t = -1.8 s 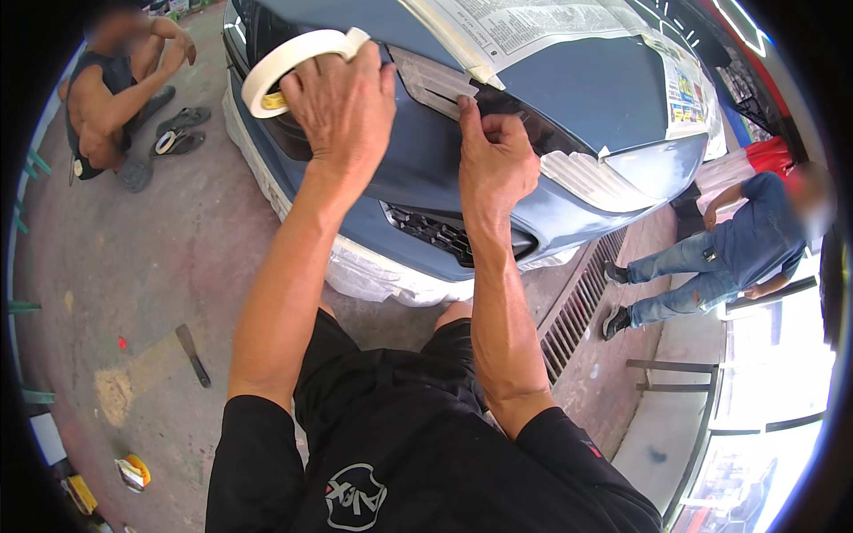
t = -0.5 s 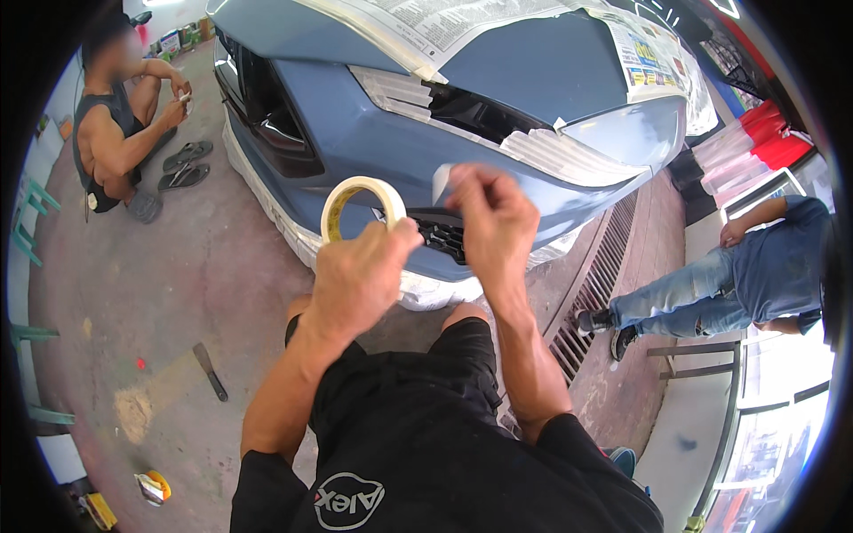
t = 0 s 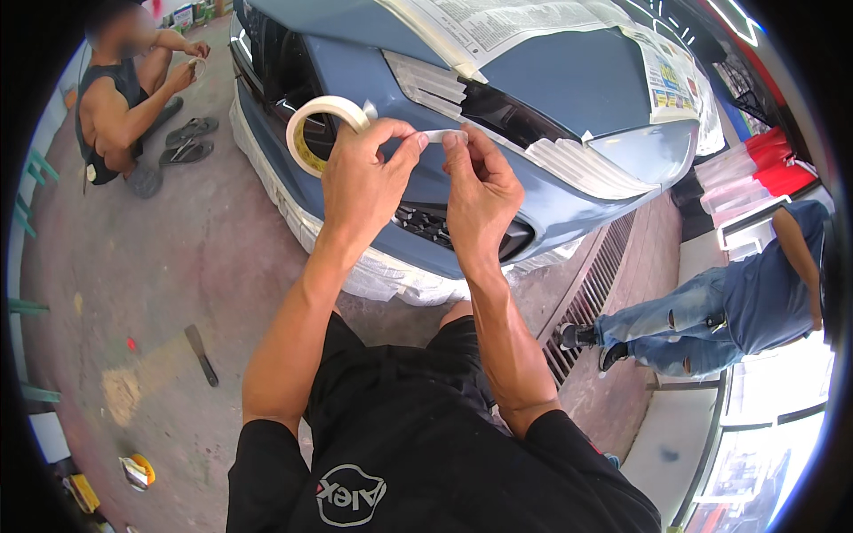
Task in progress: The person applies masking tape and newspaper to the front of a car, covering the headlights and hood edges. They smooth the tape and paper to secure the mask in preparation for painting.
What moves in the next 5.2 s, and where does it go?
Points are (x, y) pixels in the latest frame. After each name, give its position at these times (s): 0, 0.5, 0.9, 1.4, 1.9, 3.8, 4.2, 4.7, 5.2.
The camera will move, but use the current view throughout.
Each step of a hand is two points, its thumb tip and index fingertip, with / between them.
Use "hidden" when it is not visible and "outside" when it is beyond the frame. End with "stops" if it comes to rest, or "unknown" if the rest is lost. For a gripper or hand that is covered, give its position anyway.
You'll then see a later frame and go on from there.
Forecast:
roll of masking tape: (328, 135) (350, 92) (350, 89) (311, 147) (404, 186) (365, 91) (334, 109) (334, 185) (365, 191)
left hand: (424, 138)/(408, 136) (426, 99)/(412, 95) (425, 96)/(413, 93) (389, 151)/(363, 102) (425, 225)/(432, 140) (457, 78)/(440, 83) (434, 84)/(398, 83) (396, 183)/(357, 131) (406, 213)/(374, 134)
right hand: (452, 139)/(459, 133) (456, 112)/(465, 115) (454, 112)/(464, 116) (434, 99)/(453, 126) (452, 199)/(452, 179) (486, 87)/(488, 100) (470, 77)/(471, 113) (461, 74)/(468, 111) (466, 81)/(473, 115)

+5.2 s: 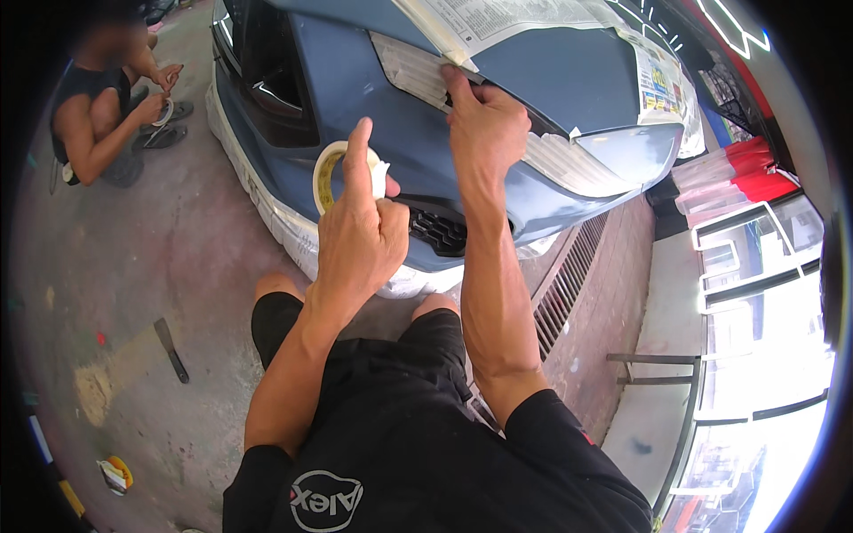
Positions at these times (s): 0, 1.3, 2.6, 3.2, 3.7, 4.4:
roll of masking tape: (341, 179) (343, 85) (296, 172) (359, 172) (323, 145) (353, 70)
left hand: (383, 203)/(355, 119) (441, 86)/(424, 86) (353, 159)/(307, 116) (382, 201)/(380, 127) (430, 163)/(401, 127) (440, 91)/(427, 84)
right hand: (453, 70)/(456, 105) (464, 89)/(462, 98) (443, 71)/(457, 110) (402, 172)/(405, 155) (479, 127)/(480, 133) (462, 96)/(466, 105)

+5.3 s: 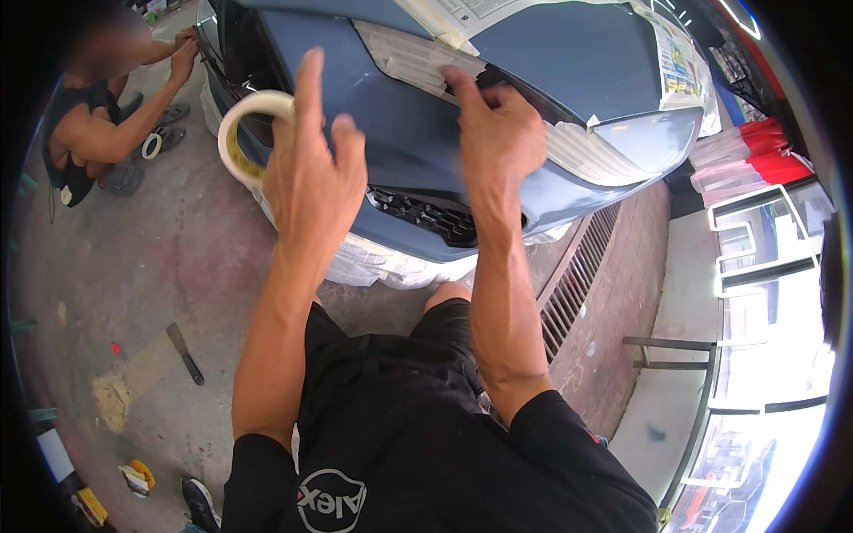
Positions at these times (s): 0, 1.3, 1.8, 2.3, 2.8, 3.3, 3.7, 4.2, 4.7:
roll of masking tape: (259, 136) (337, 98) (345, 60) (342, 60) (295, 139) (376, 176) (336, 130) (348, 71) (358, 62)
left hand: (345, 123)/(309, 61) (446, 107)/(422, 97) (435, 87)/(424, 85) (429, 80)/(414, 80) (372, 157)/(347, 86) (415, 232)/(425, 190) (442, 142)/(417, 116) (439, 103)/(424, 97) (439, 91)/(426, 84)
right hand: (454, 74)/(474, 112) (454, 105)/(458, 113) (456, 93)/(467, 100) (460, 93)/(478, 114) (436, 93)/(458, 118) (462, 183)/(466, 173) (451, 142)/(453, 134) (462, 109)/(473, 104) (454, 102)/(468, 106)

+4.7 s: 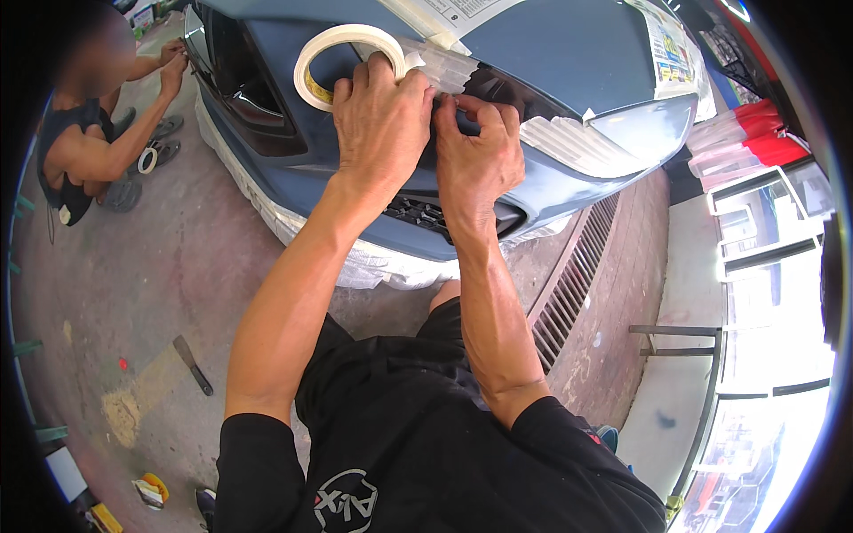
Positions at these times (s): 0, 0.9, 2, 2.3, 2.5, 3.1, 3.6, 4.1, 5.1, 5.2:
roll of masking tape: (346, 67) (262, 281) (245, 328) (250, 362) (267, 433) (306, 482) (388, 487) outside hidden hidden
left hand: (430, 91)/(416, 85) (332, 267)/(318, 267) (294, 333)/(284, 321) (304, 373)/(297, 359) (322, 426)/(318, 411) (371, 491)/(367, 477) (445, 484)/(441, 469) outside (511, 512)/(506, 506) (526, 496)/(520, 490)
right hand: (445, 101)/(459, 104) (427, 93)/(463, 114) (435, 358)/(455, 324) (450, 356)/(454, 333) (459, 366)/(458, 350) (460, 416)/(455, 409) (487, 401)/(471, 397) (619, 353)/(618, 352) outside outside

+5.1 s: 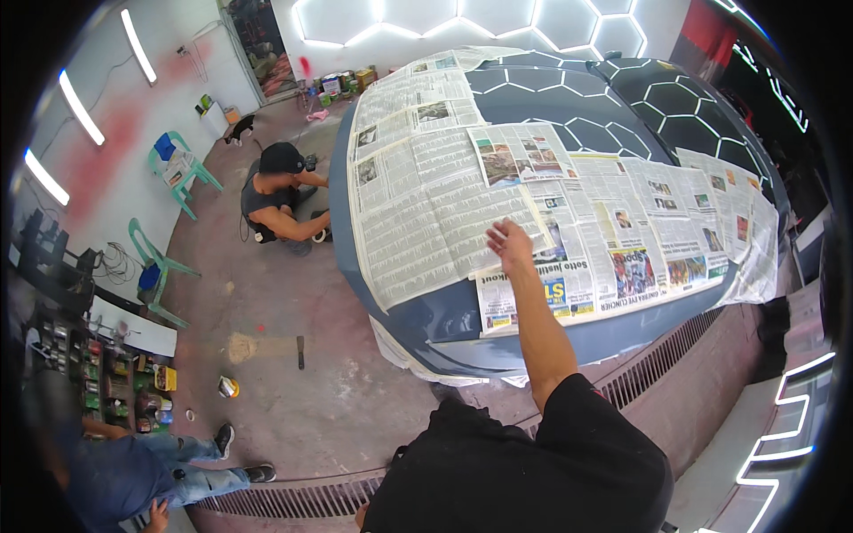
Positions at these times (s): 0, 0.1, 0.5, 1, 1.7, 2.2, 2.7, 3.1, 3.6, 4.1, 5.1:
roll of masking tape: hidden hidden hidden (386, 510) (409, 518) outside outside outside outside outside outside
folded newspaper sheet: (520, 155) (520, 155) (523, 161) (519, 165) (346, 492) (367, 526) outside outside outside outside outside
left hand: (374, 494)/(377, 493) (382, 487)/(385, 487) (388, 488)/(391, 488) (396, 491)/(394, 487) (370, 519)/(384, 494) outside/(395, 525) outside outside outside outside outside
right hand: (505, 221)/(501, 222) (525, 204)/(522, 207) (538, 180)/(535, 187) (531, 165)/(529, 166) (405, 510)/(395, 511) outside/(388, 523) (307, 526)/(308, 508) outside outside outside outside

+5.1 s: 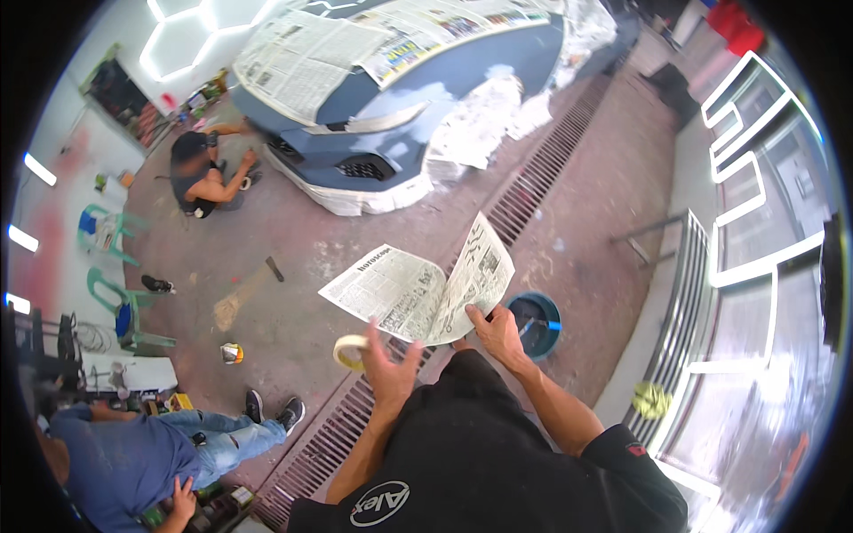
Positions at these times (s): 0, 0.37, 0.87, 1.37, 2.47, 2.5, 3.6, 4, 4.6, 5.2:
roll of masking tape: (353, 353) (416, 354) hidden hidden (284, 416) (296, 417) (349, 416) (318, 397) (329, 409) (365, 409)
folded newspaper sheet: (426, 286) (470, 330) (415, 383) (361, 414) (420, 454) (430, 457) (440, 465) (418, 445) (473, 486) (472, 468)
left hand: (412, 342)/(373, 320) (457, 370)/(450, 362) (368, 395)/(373, 378) (314, 416)/(327, 405) (352, 432)/(325, 400) (372, 440)/(347, 406) (405, 452)/(400, 439) (368, 419)/(365, 406) (394, 431)/(391, 394) (421, 436)/(416, 418)
right hand: (469, 309)/(472, 315) (491, 343)/(493, 340) (508, 386)/(513, 365) (473, 401)/(472, 384) (444, 443)/(444, 425) (446, 445)/(447, 426) (479, 456)/(506, 442) (474, 459)/(484, 433) (462, 489)/(466, 470) (520, 474)/(528, 458)

